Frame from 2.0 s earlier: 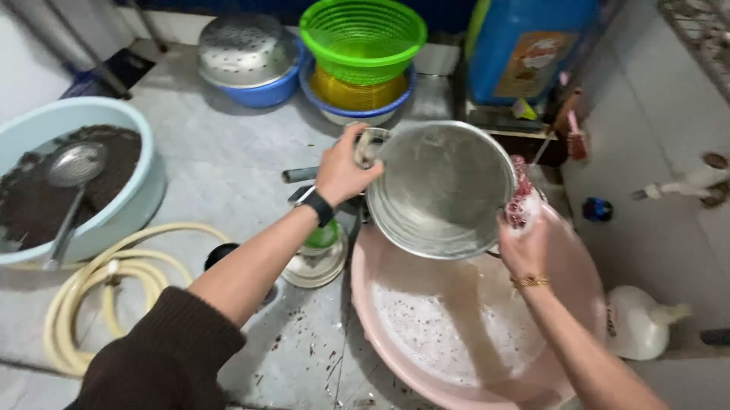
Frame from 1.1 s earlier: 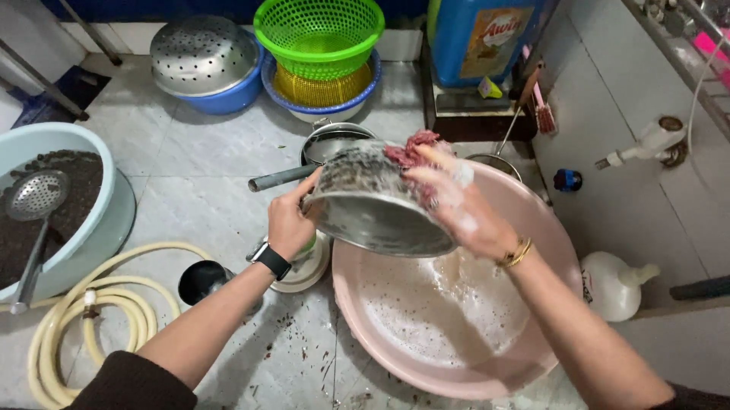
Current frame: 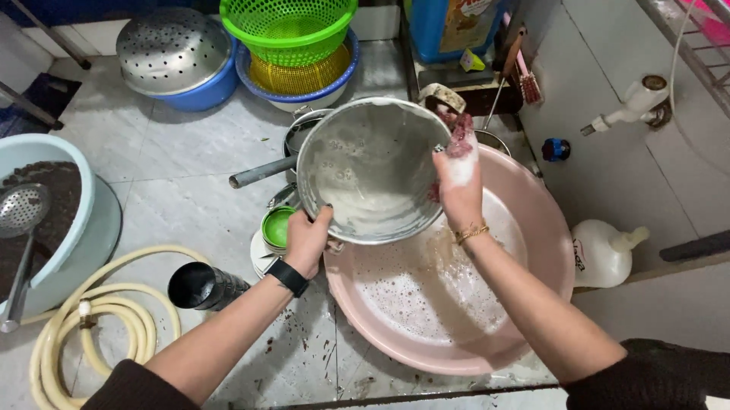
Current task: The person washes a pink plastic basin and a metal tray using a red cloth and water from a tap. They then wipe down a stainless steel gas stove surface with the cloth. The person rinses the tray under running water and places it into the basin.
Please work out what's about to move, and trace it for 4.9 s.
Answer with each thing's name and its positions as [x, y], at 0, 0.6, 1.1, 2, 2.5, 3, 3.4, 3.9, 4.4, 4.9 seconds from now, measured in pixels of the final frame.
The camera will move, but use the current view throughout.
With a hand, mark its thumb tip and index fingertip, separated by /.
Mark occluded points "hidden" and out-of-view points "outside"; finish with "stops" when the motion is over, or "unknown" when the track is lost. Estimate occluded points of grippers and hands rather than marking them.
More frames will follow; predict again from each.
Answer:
metal pot with two handles: [373, 171] [357, 167] [328, 161] [165, 114] [170, 205] [188, 208] stops
red mesh cloth: [455, 142] [387, 140] [389, 188] [382, 182] [464, 201] [480, 217] [525, 239] [574, 281] [600, 309] [593, 331]
pink plastic basin: [449, 260] [449, 260] [449, 260] [449, 260] [449, 260] [449, 260] [449, 260] [443, 248] [443, 262] [456, 245]
left hand: [332, 209]/[331, 222] [349, 233]/[352, 245] [328, 229]/[328, 241] [176, 175]/[179, 171] [173, 234]/[179, 229] [170, 244]/[167, 255] [308, 282]/[320, 306] [362, 311]/[371, 318] [351, 305]/[362, 321] [360, 273]/[371, 278]
right hand: [433, 154]/[452, 127] [366, 135]/[363, 105] [393, 187]/[376, 209] [388, 151]/[353, 159] [472, 175]/[460, 165] [488, 193]/[456, 200] [534, 208]/[503, 216] [581, 257]/[559, 253] [608, 283]/[589, 284] [596, 299]/[574, 300]

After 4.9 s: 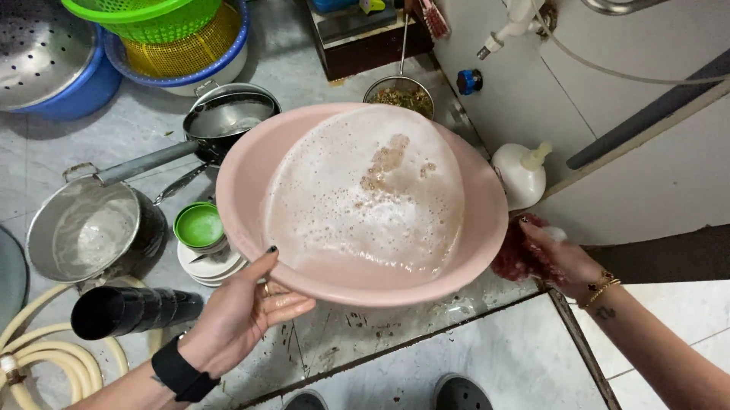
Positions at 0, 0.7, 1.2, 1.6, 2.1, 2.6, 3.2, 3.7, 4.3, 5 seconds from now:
red mesh cloth: [521, 253] [511, 233] [503, 214] [502, 213] [502, 212] [497, 213] [483, 220] [475, 212] [446, 206] [394, 215]
pink plastic basin: [363, 205] [360, 194] [353, 185] [353, 184] [354, 180] [350, 176] [344, 167] [347, 155] [328, 115] [309, 92]
left hand: [276, 257]/[294, 258] [259, 214]/[280, 217] [240, 185]/[259, 199] [243, 176]/[261, 193] [245, 152]/[258, 172] [242, 140]/[253, 164] [242, 120]/[235, 126] [234, 87]/[217, 90] [220, 27]/[197, 31] outside
right hand: [518, 223]/[502, 228] [500, 201]/[489, 208] [495, 181]/[486, 182] [499, 178]/[491, 179] [497, 176]/[485, 175] [493, 164]/[479, 178] [485, 177]/[469, 190] [475, 173]/[477, 185] [449, 167]/[442, 180] [393, 182]/[389, 187]

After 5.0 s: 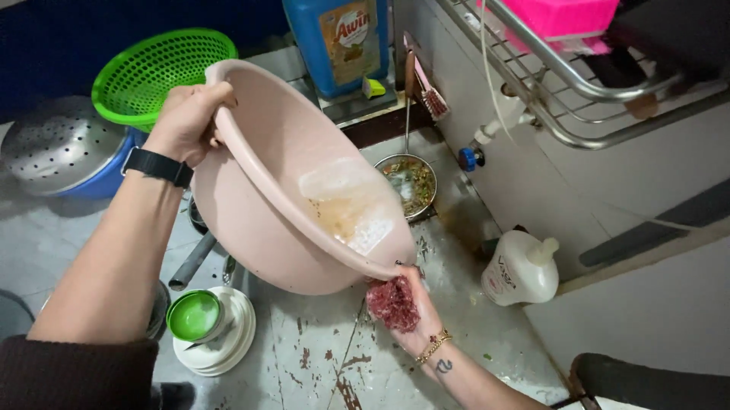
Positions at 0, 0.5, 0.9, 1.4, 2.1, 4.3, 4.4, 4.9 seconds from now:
red mesh cloth: [392, 303] [380, 300] [361, 282] [337, 267] [440, 296] [422, 184] [420, 177] [262, 164]
pink plastic basin: [302, 182] [310, 152] [337, 144] [344, 130] [313, 219] [304, 277] [301, 283] [305, 293]
left hand: [234, 103]/[208, 108] [272, 76]/[249, 91] [336, 58]/[316, 74] [368, 95]/[356, 61] [237, 176]/[206, 182] [216, 255]/[206, 291] [217, 257]/[206, 293] [216, 244]/[208, 283]
right hand: [391, 267]/[388, 270] [382, 267]/[371, 273] [367, 250]/[355, 252] [344, 239]/[334, 243] [429, 274]/[414, 291] [423, 168]/[445, 153] [448, 138]/[444, 138] [271, 250]/[236, 177]

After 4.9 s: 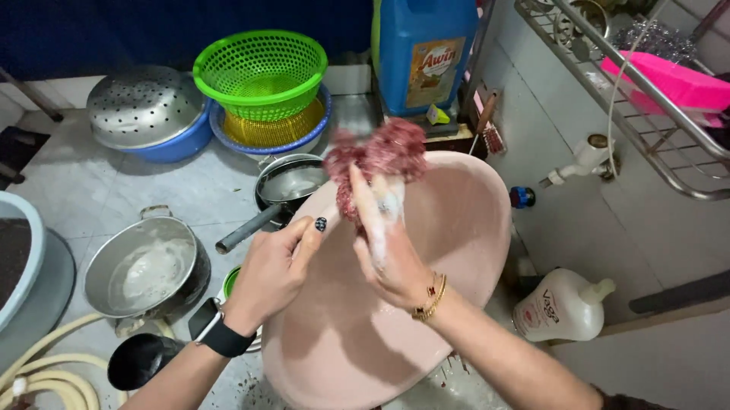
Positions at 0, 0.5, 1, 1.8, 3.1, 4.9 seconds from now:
red mesh cloth: [374, 162] [412, 175] [435, 331] [365, 328] [289, 361] [323, 337]
pink plastic basin: [386, 282] [376, 275] [363, 261] [386, 259] [388, 257] [399, 294]
left hand: [318, 223]/[300, 255] [292, 241]/[278, 267] [250, 251]/[228, 289] [294, 223]/[266, 258] [291, 236]/[302, 253] [319, 280]/[297, 318]
right hand: [358, 239]/[353, 168] [415, 172]/[420, 144] [431, 321]/[429, 332] [351, 369]/[343, 327] [284, 358]/[286, 308] [331, 352]/[345, 337]

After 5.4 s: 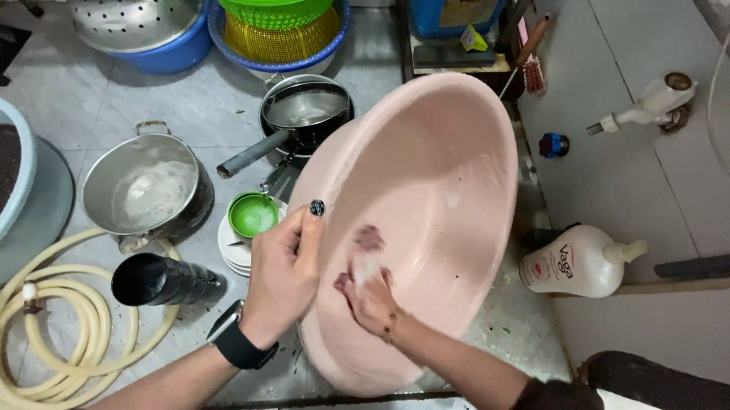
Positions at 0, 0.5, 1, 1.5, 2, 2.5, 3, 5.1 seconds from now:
red mesh cloth: [364, 260] [401, 283] [412, 291] [468, 275] [537, 262] hidden hidden hidden
pink plastic basin: [405, 233] [398, 233] [421, 253] [418, 271] [446, 230] [446, 230] [446, 230] hidden
left hand: [316, 215]/[299, 256] [309, 247]/[295, 285] [308, 267]/[307, 296] [286, 280]/[293, 296] [282, 283]/[278, 296] unknown
right hand: [348, 275]/[346, 265] [375, 307]/[405, 264] [416, 272]/[402, 275] [476, 253]/[454, 254] [552, 206]/[531, 223] unknown

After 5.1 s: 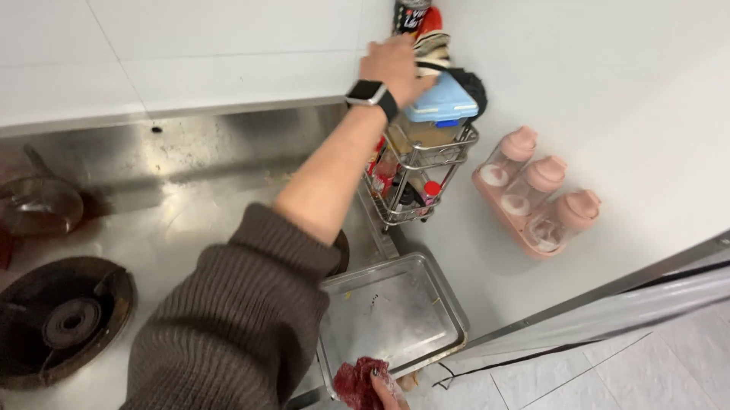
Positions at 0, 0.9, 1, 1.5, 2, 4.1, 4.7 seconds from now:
red mesh cloth: [362, 383] [274, 352] [274, 354] [94, 368] [149, 350] [244, 368] [173, 331]
left hand: [433, 81]/[413, 47] outside outside outside outside outside outside
right hand: [360, 386]/[357, 369] [281, 361]/[284, 353] [271, 364]/[280, 351] [74, 379]/[82, 394] [124, 387]/[133, 368] [231, 388]/[223, 382] [181, 336]/[162, 332]

